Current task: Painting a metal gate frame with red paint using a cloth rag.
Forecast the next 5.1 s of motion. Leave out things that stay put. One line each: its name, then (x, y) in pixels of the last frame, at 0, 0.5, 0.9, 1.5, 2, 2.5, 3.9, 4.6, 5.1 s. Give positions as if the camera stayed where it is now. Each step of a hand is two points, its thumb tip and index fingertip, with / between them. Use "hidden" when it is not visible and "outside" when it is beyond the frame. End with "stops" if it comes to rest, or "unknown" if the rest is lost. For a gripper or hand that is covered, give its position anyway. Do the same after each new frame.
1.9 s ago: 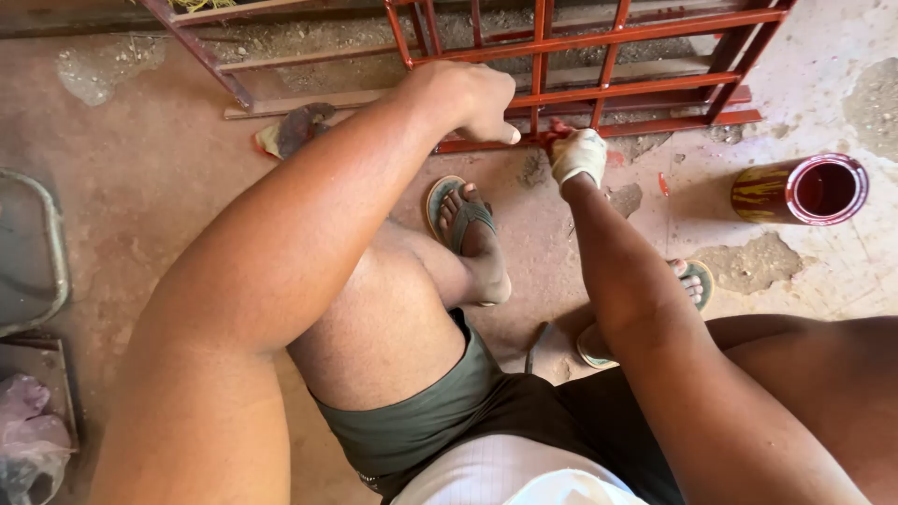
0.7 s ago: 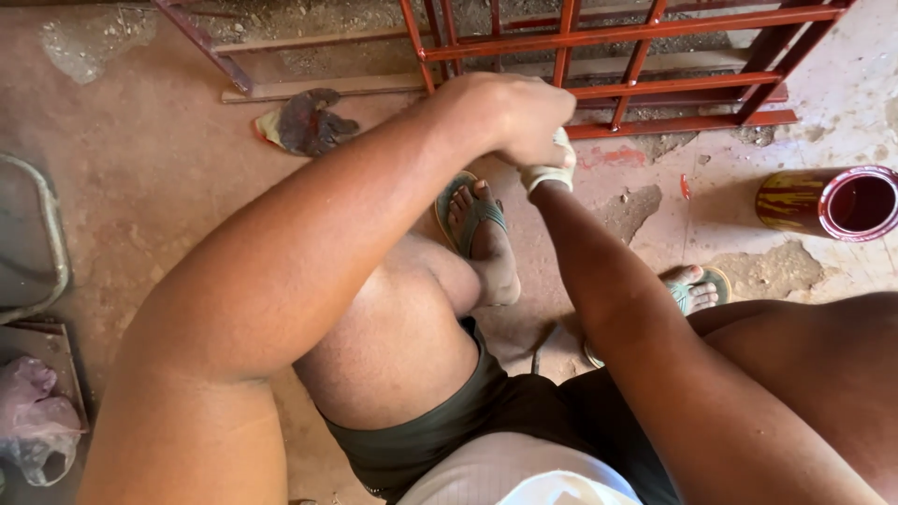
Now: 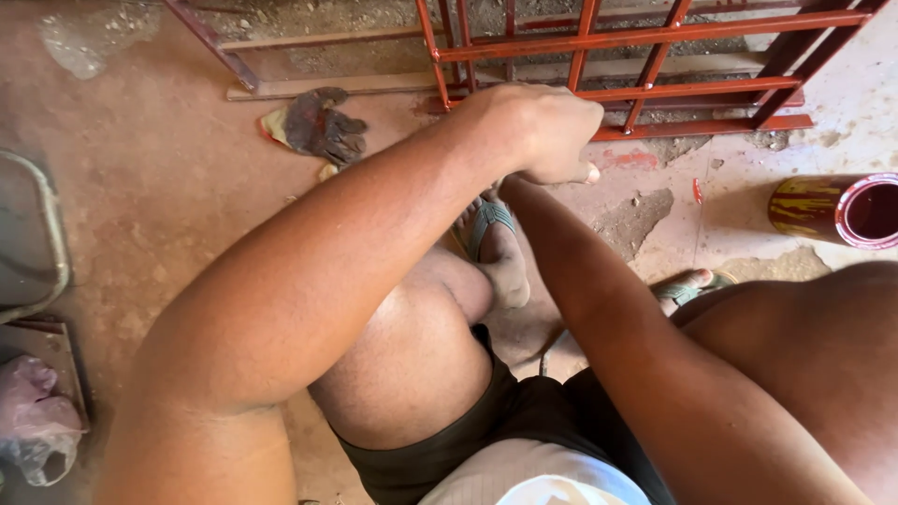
red paint-soaked cloth rag: hidden hidden hidden hidden hidden (689, 133) (722, 89) (602, 102) (520, 110)
left hand: (593, 183)/(551, 159) (614, 180)/(575, 152) (599, 178)/(567, 148) (609, 168)/(576, 141) (615, 171)/(586, 136) (555, 122)/(563, 122) (577, 174)/(585, 125) (566, 159)/(571, 114) (537, 144)/(540, 108)
right hand: (552, 185)/(552, 170) (569, 227)/(568, 210) (559, 231)/(558, 214) (552, 143)/(550, 126) (616, 149)/(630, 136) (688, 128)/(691, 125) (737, 88)/(727, 84) (601, 111)/(593, 106) (497, 96)/(485, 90)

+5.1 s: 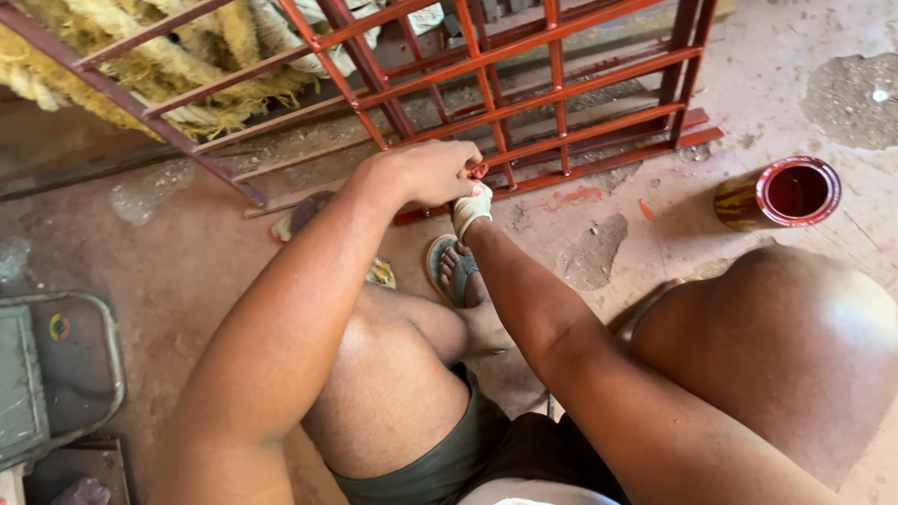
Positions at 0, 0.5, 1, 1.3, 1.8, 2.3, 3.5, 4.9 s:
red paint-soaked cloth rag: (476, 173) (421, 186) (490, 144) (448, 152) (427, 159) (516, 136) (656, 89) (537, 64)
left hand: (476, 194)/(476, 167) (432, 159)/(438, 133) (429, 172)/(432, 146) (424, 169)/(432, 148) (415, 172)/(424, 150) (438, 161)/(446, 133) (472, 184)/(473, 155) (461, 191)/(466, 160)
right hand: (453, 165)/(443, 163) (420, 173)/(419, 168) (500, 131)/(491, 131) (448, 144)/(439, 145) (411, 161)/(406, 151) (524, 123)/(518, 120) (686, 80)/(681, 74) (542, 67)/(541, 59)

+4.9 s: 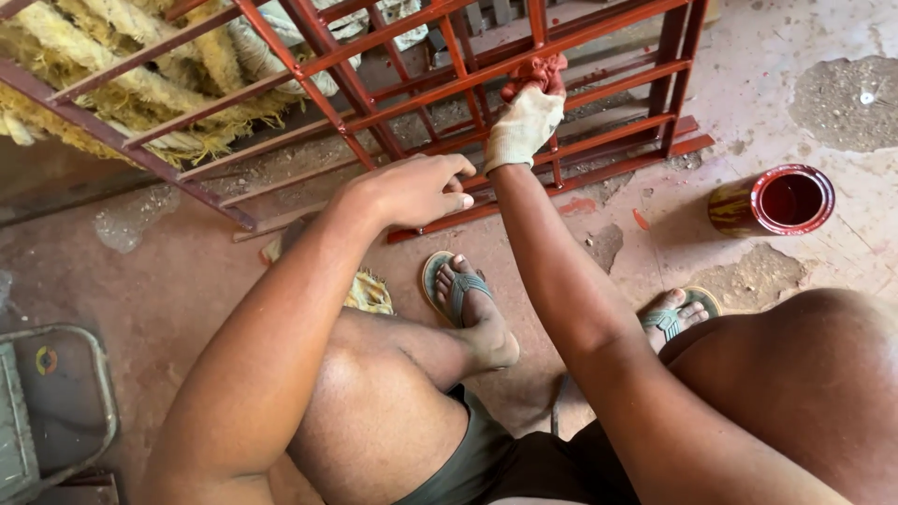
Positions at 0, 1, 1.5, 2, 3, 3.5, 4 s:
red paint-soaked cloth rag: (536, 74) (368, 146) (438, 118) (504, 12) outside outside hidden
left hand: (466, 204)/(470, 173) (415, 204)/(400, 206) (422, 208)/(401, 212) (439, 213)/(421, 207) (455, 210)/(434, 206) (513, 219)/(491, 208) (496, 220)/(478, 211)
right hand: (542, 77)/(540, 69) (367, 145)/(360, 143) (439, 111)/(432, 107) (506, 9)/outside (661, 11)/(669, 4) outside outside

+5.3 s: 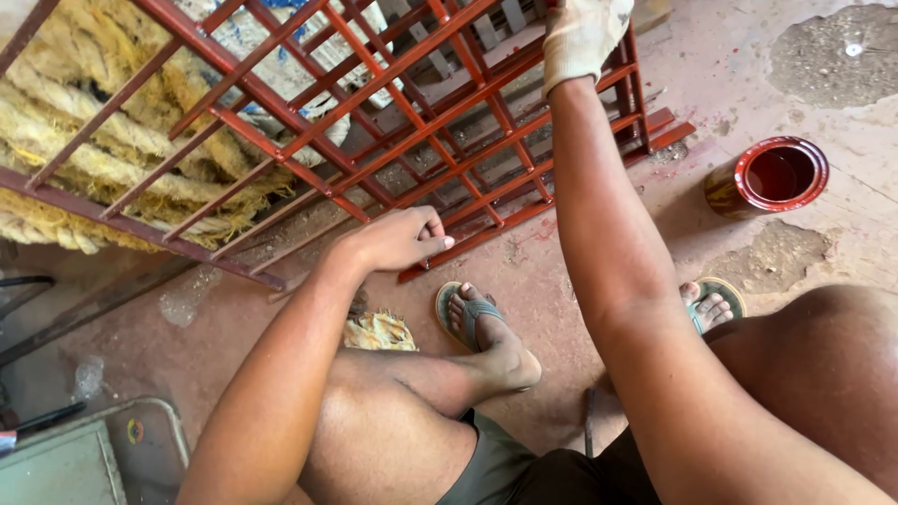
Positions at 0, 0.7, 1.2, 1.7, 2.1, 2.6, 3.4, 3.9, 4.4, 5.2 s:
red paint-soaked cloth rag: hidden (452, 71) (348, 131) (318, 158) (365, 97) (299, 140) (513, 22) (539, 82) (558, 55) (541, 47)
left hand: (445, 244)/(436, 239) (423, 245)/(410, 240) (381, 252)/(369, 241) (369, 255)/(362, 253) (373, 259)/(367, 265) (362, 261)/(371, 256) (395, 221)/(395, 205) (513, 233)/(508, 202) (518, 239)/(513, 200) (504, 246)/(496, 214)
right hand: outside (433, 70)/(427, 73) (347, 122)/(347, 123) (309, 148)/(305, 154) (370, 90)/(365, 76) (313, 153)/(298, 142) (500, 27)/outside (529, 88)/(527, 57) (565, 43)/outside (549, 44)/outside

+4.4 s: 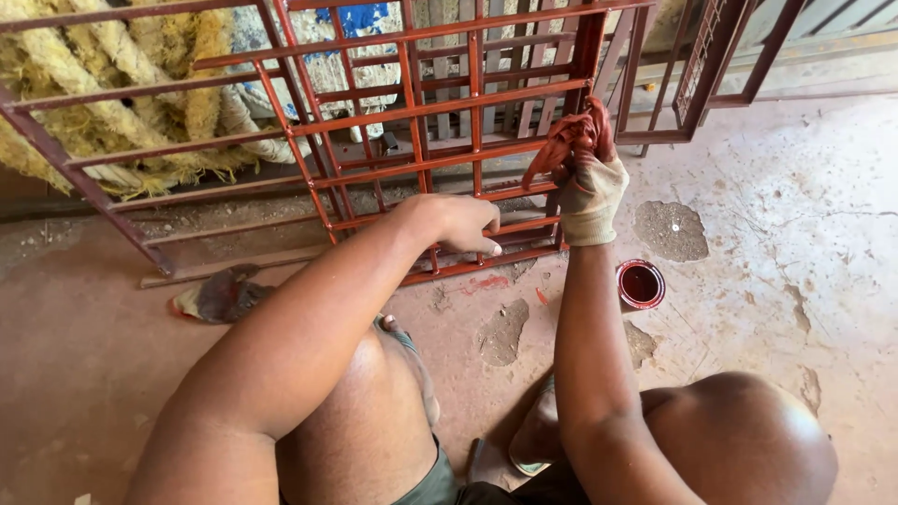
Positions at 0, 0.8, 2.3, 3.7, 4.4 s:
red paint-soaked cloth rag: (572, 137) (556, 129) (551, 133) (550, 129) (644, 20)
left hand: (494, 257)/(490, 230) (474, 263)/(467, 239) (474, 265)/(461, 243) (493, 272)/(482, 251) (547, 298)/(535, 275)
right hand: (584, 131)/(593, 102) (568, 129)/(567, 104) (552, 141)/(565, 111) (552, 133)/(561, 111) (648, 15)/outside

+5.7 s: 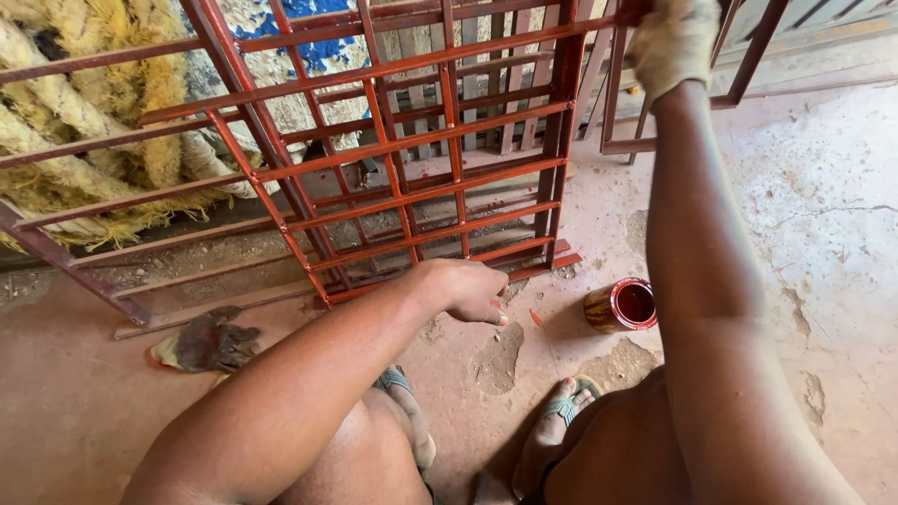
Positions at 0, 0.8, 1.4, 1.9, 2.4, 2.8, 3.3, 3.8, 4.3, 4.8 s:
red paint-soaked cloth rag: (631, 11) (496, 28) (382, 70) (278, 96) (219, 97) (271, 93) (413, 77) (402, 89) (222, 112) (196, 96)
left hand: (505, 327)/(493, 296) (475, 318)/(467, 287) (458, 314)/(444, 285) (445, 312)/(432, 284) (428, 321)/(410, 298) (432, 319)/(414, 287) (476, 312)/(462, 275) (477, 311)/(466, 279) (419, 303)/(410, 268) (399, 301)/(385, 275)
right hand: (674, 26)/(682, 37) (508, 42)/(496, 13) (428, 107)/(424, 96) (291, 105)/(270, 86) (242, 112)/(215, 103) (283, 111)/(267, 104) (438, 87)/(431, 76) (414, 92)/(395, 68) (243, 131)/(228, 103) (224, 118)/(187, 89)

